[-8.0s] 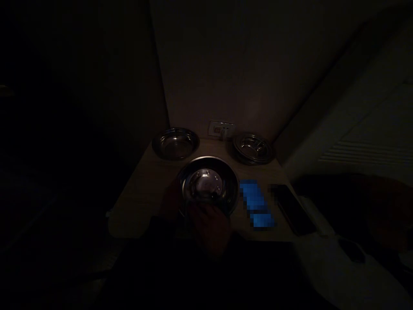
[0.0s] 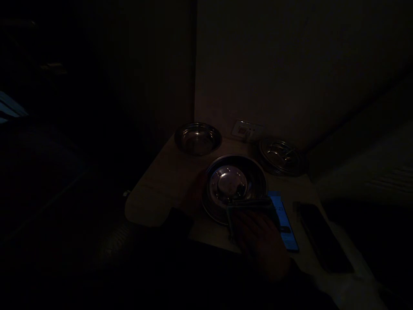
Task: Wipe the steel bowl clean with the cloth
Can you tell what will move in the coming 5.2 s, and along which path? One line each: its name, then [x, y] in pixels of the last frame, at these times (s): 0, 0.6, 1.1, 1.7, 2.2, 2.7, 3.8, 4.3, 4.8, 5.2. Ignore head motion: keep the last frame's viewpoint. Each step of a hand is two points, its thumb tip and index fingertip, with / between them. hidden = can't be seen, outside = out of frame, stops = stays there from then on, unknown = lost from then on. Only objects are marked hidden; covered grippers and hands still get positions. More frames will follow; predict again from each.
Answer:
dark green cloth: [250, 221] [243, 224] [240, 224] [248, 220] [245, 223] [245, 224] [239, 223] [224, 216] [230, 219] [220, 213]
right hand: [239, 228]/[230, 217] [227, 227]/[220, 216] [221, 226]/[216, 215] [238, 228]/[235, 211] [234, 231]/[231, 213] [237, 233]/[230, 217] [226, 227]/[221, 214] [209, 217]/[206, 204] [217, 222]/[211, 210] [207, 214]/[202, 202]

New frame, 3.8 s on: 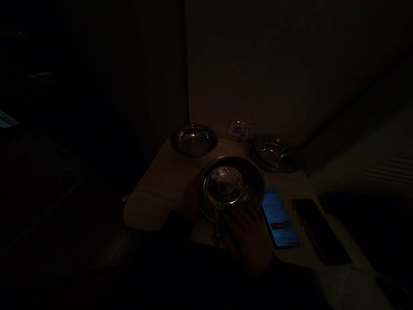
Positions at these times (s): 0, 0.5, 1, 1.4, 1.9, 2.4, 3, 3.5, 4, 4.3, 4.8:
dark green cloth: [237, 222] [223, 216] [229, 219] [218, 214] [220, 215] [228, 221] [226, 217] [245, 221] [231, 220] [220, 216] [234, 219]
right hand: [225, 227]/[220, 215] [208, 218]/[204, 205] [216, 223]/[210, 211] [205, 215]/[201, 203] [208, 216]/[203, 206] [216, 222]/[208, 213] [212, 217]/[207, 205] [232, 228]/[224, 214] [216, 223]/[211, 210] [203, 215]/[201, 202] [220, 225]/[213, 211]

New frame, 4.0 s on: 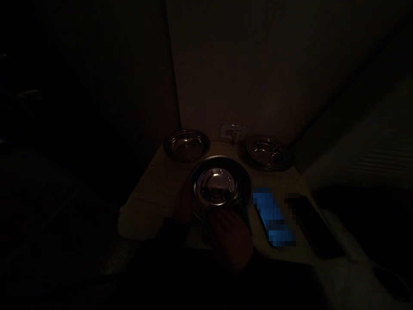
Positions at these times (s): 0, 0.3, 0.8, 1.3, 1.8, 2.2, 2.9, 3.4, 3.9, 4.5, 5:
dark green cloth: [226, 222] [215, 219] [229, 221] [219, 217] [227, 220] [230, 221] [233, 221] [232, 222] [229, 221] [224, 221] [222, 220]
right hand: [212, 227]/[206, 214] [199, 219]/[196, 206] [216, 228]/[208, 214] [206, 222]/[200, 208] [214, 227]/[208, 213] [220, 228]/[211, 213] [223, 229]/[213, 215] [221, 229]/[212, 214] [217, 228]/[209, 214] [211, 226]/[205, 211] [209, 224]/[203, 209]

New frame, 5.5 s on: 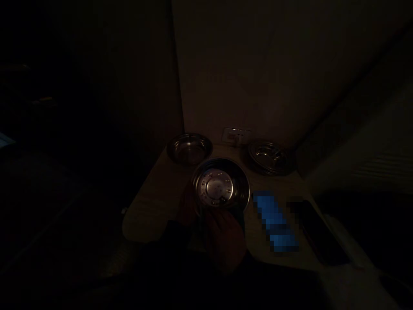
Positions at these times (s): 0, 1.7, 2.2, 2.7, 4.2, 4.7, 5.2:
dark green cloth: [222, 222] [225, 223] [234, 225] [218, 220] [224, 224] [236, 223] [217, 217]
right hand: [207, 225]/[203, 211] [210, 229]/[204, 213] [222, 231]/[213, 216] [202, 223]/[199, 209] [209, 224]/[205, 211] [220, 228]/[215, 215] [199, 218]/[196, 204]

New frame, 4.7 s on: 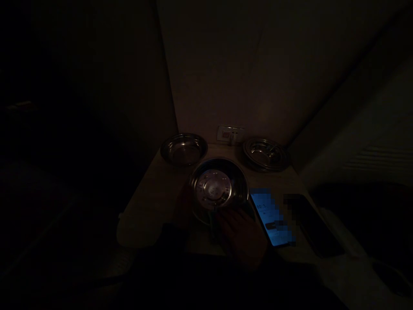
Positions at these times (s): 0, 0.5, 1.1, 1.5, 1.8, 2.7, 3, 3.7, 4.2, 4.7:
dark green cloth: [233, 222] [214, 217] [218, 220] [227, 227] [227, 225] [236, 230] [249, 227] [242, 213] [216, 211] [232, 211]
left hand: [190, 183]/[196, 176] [187, 187]/[192, 178] [192, 188]/[197, 179] [192, 187]/[198, 177] [195, 187]/[198, 176] [198, 187]/[201, 179] [196, 186]/[201, 177] [188, 180]/[193, 169] [185, 180]/[194, 174] [186, 175]/[197, 169]
right hand: [218, 228]/[212, 215] [196, 220]/[193, 205] [201, 226]/[196, 209] [210, 231]/[206, 216] [209, 231]/[206, 216] [222, 235]/[215, 222] [240, 234]/[229, 220] [233, 218]/[224, 203] [199, 209]/[195, 201] [215, 212]/[211, 206]

